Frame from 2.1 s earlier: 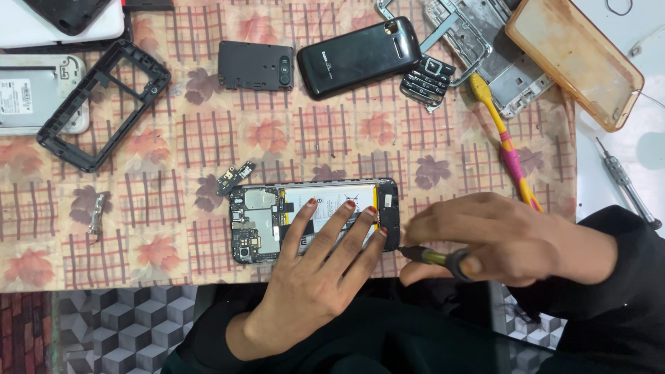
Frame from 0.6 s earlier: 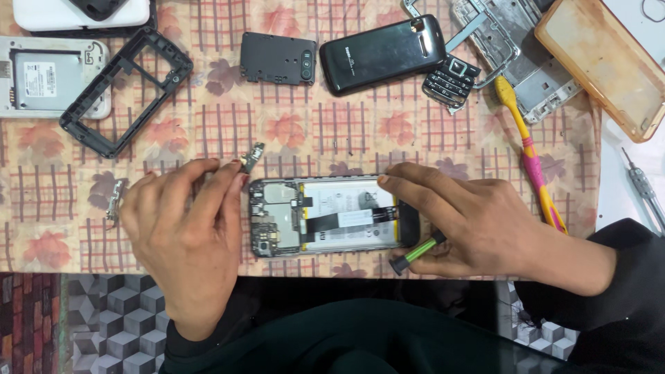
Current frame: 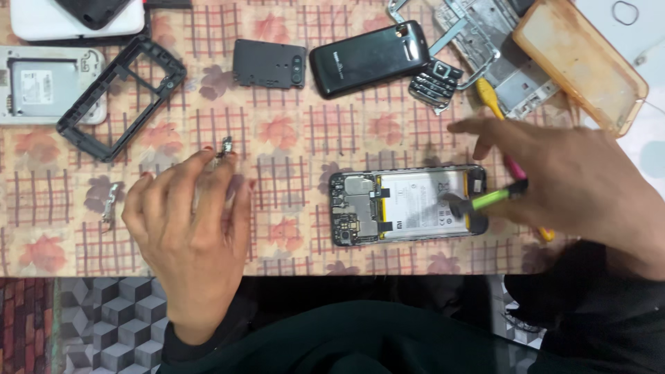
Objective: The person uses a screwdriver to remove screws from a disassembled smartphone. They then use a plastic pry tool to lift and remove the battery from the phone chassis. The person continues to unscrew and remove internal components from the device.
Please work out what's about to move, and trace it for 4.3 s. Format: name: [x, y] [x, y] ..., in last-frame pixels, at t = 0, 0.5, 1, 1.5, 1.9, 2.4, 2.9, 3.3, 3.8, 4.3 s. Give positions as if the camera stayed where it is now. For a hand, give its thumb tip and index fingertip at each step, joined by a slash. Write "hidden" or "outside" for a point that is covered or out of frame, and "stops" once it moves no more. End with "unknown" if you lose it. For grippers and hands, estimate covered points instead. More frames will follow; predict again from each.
green and black screwdriver: [495, 196] [499, 152] [497, 137] [434, 183] [416, 183] [410, 193] [412, 195] [503, 153] [503, 161] [491, 166]
opened smartphone with white battery: [408, 205] [412, 207] [412, 207] [414, 207] [405, 210] [402, 219] [404, 219] [417, 217] stops
black motherboard cover plate: [269, 64] [285, 65] [341, 171] [353, 193] [350, 195] [367, 226] stops
small dark circuit board: [224, 153] [239, 160] stops
left hand: [245, 180]/[224, 161] [300, 89]/[277, 13] [343, 204]/[335, 132] [344, 256]/[382, 220] [371, 232]/[363, 181] [372, 273]/[373, 229] [364, 271]/[362, 250] [374, 262]/[363, 247] stops
right hand: [471, 209]/[459, 125] [478, 160]/[470, 120] [490, 132]/[477, 119] [440, 189]/[425, 170] [423, 256]/[404, 169] [435, 259]/[405, 181] [438, 258]/[406, 180] [480, 184]/[477, 135] [494, 164]/[477, 153] [478, 178]/[476, 155]

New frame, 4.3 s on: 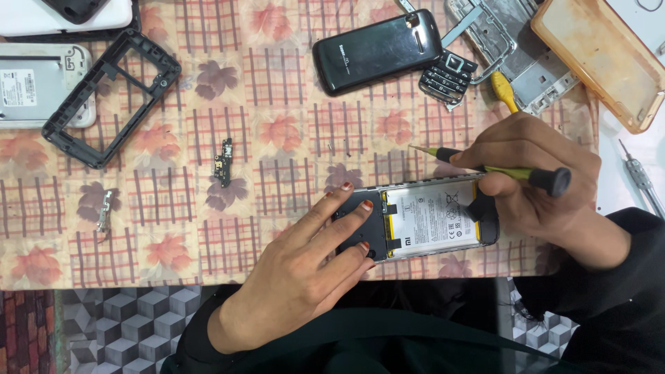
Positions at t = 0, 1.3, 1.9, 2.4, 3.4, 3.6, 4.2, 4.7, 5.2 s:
green and black screwdriver: [494, 168] [474, 212] [473, 212] [473, 210] [476, 205] [478, 204] [476, 203] [478, 201] [478, 195]
black motherboard cover plate: [363, 224] [365, 227] [366, 227] [369, 227] [373, 232] stops
left hand: [368, 269]/[357, 254] [370, 272]/[360, 255] [370, 272]/[360, 256] [373, 271]/[364, 235] [384, 268]/[369, 199] [384, 270]/[366, 196] [384, 271]/[371, 197] [385, 273]/[367, 203] [385, 273]/[363, 212]
right hand: [480, 183]/[477, 155] [471, 246]/[452, 202] [465, 233]/[450, 200] [463, 236]/[449, 198] [474, 229]/[457, 194] [475, 229]/[463, 194] [478, 224]/[453, 198] [487, 219]/[462, 194] [480, 210]/[461, 186]

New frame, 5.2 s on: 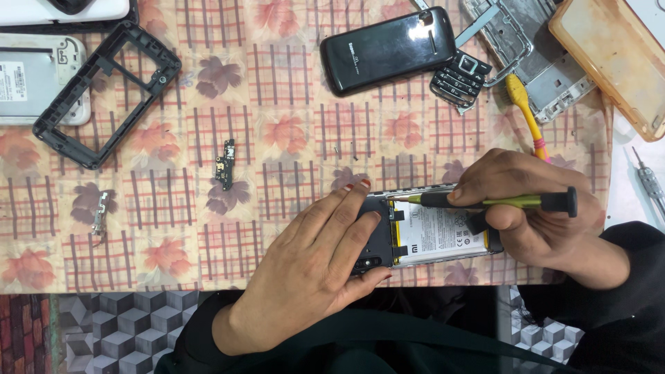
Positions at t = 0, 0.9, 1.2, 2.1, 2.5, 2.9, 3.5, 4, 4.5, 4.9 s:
green and black screwdriver: [488, 202] [488, 202] [488, 203] [491, 203] [487, 206] [473, 211] [439, 191] [422, 180] [443, 208] [431, 188]
left hand: [387, 277]/[366, 214] [387, 277]/[370, 199] [387, 276]/[375, 199] [387, 267]/[375, 196] [390, 271]/[368, 197] [388, 275]/[366, 198] [390, 277]/[365, 201] [386, 277]/[361, 204] [359, 287]/[351, 252] [357, 280]/[350, 257]
right hand: [492, 219]/[470, 191] [490, 217]/[472, 189] [492, 217]/[475, 193] [497, 219]/[479, 189] [493, 221]/[479, 195] [437, 225]/[447, 180] [424, 213]/[440, 173] [426, 218]/[466, 151] [419, 238]/[484, 201] [414, 209]/[473, 148]

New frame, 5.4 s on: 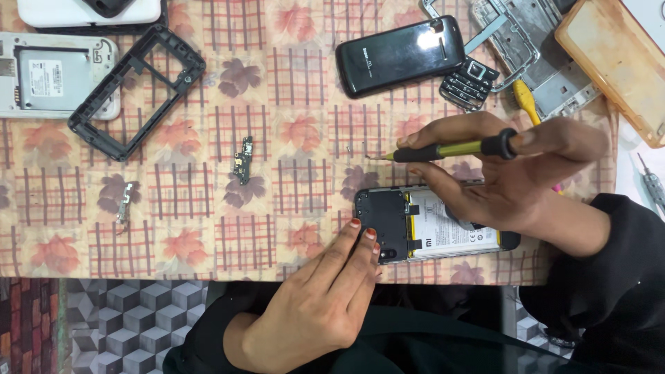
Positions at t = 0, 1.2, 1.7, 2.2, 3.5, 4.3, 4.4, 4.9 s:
green and black screwdriver: [447, 152] [445, 219] [441, 214] [442, 207] [442, 202] [442, 206] [443, 206] [437, 215]
left hand: [370, 271]/[362, 254] [373, 269]/[363, 252] [366, 269]/[372, 241] [370, 270]/[368, 244] [381, 270]/[370, 240] [379, 271]/[364, 248] stops
right hand: [417, 177]/[443, 143] [485, 219]/[433, 223] [485, 210]/[436, 223] [480, 206]/[436, 222] [492, 187]/[444, 212] [494, 198]/[445, 221] [495, 198]/[445, 220] [472, 212]/[422, 211]

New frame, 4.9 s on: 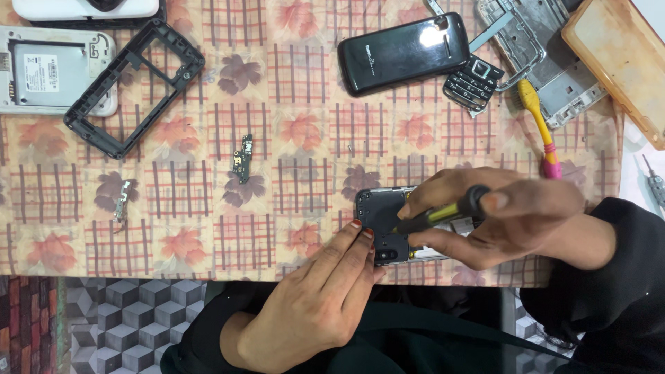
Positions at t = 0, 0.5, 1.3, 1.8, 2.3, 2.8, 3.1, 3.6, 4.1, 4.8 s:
green and black screwdriver: [439, 216] [423, 270] [430, 243] [434, 171] [429, 164] [463, 192] [451, 250] [444, 257] [443, 257] [422, 272]
black motherboard cover plate: [382, 225] [383, 217] [381, 227] [381, 227] [382, 227] [380, 207] stops
left hand: [380, 274]/[363, 249] [362, 277]/[360, 253] [367, 273]/[357, 261] [364, 272]/[352, 265] [360, 270]/[351, 266] [348, 246]/[344, 239] [353, 246]/[343, 242] [359, 251]/[350, 235] stops
right hand: [474, 214]/[423, 211] [455, 289]/[380, 251] [426, 260]/[473, 229] [430, 177]/[556, 165] [432, 173]/[539, 153] [439, 208]/[466, 186] [514, 261]/[447, 248] [514, 272]/[435, 259] [512, 274]/[431, 260] [480, 302]/[405, 251]

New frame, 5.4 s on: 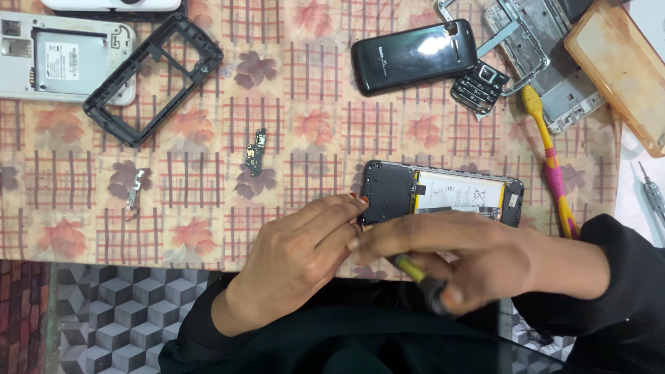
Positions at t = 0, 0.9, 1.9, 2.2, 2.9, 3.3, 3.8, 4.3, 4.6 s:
green and black screwdriver: [410, 270] [405, 275] [415, 247] [408, 284] [416, 276] [420, 266] [415, 250] [421, 230] [410, 275]
left hand: [355, 236]/[351, 230] [350, 234]/[350, 220] [347, 235]/[347, 223] [347, 238]/[345, 226] [347, 239]/[346, 227] [351, 238]/[347, 226] [341, 231]/[346, 224] [347, 236]/[348, 225] [343, 232]/[344, 225]
right hand: [445, 300]/[373, 246] [417, 293]/[394, 252] [442, 271]/[382, 230] [426, 311]/[387, 245] [457, 313]/[387, 247] [408, 311]/[377, 237] [429, 264]/[388, 251] [398, 258]/[386, 227] [454, 311]/[383, 248]

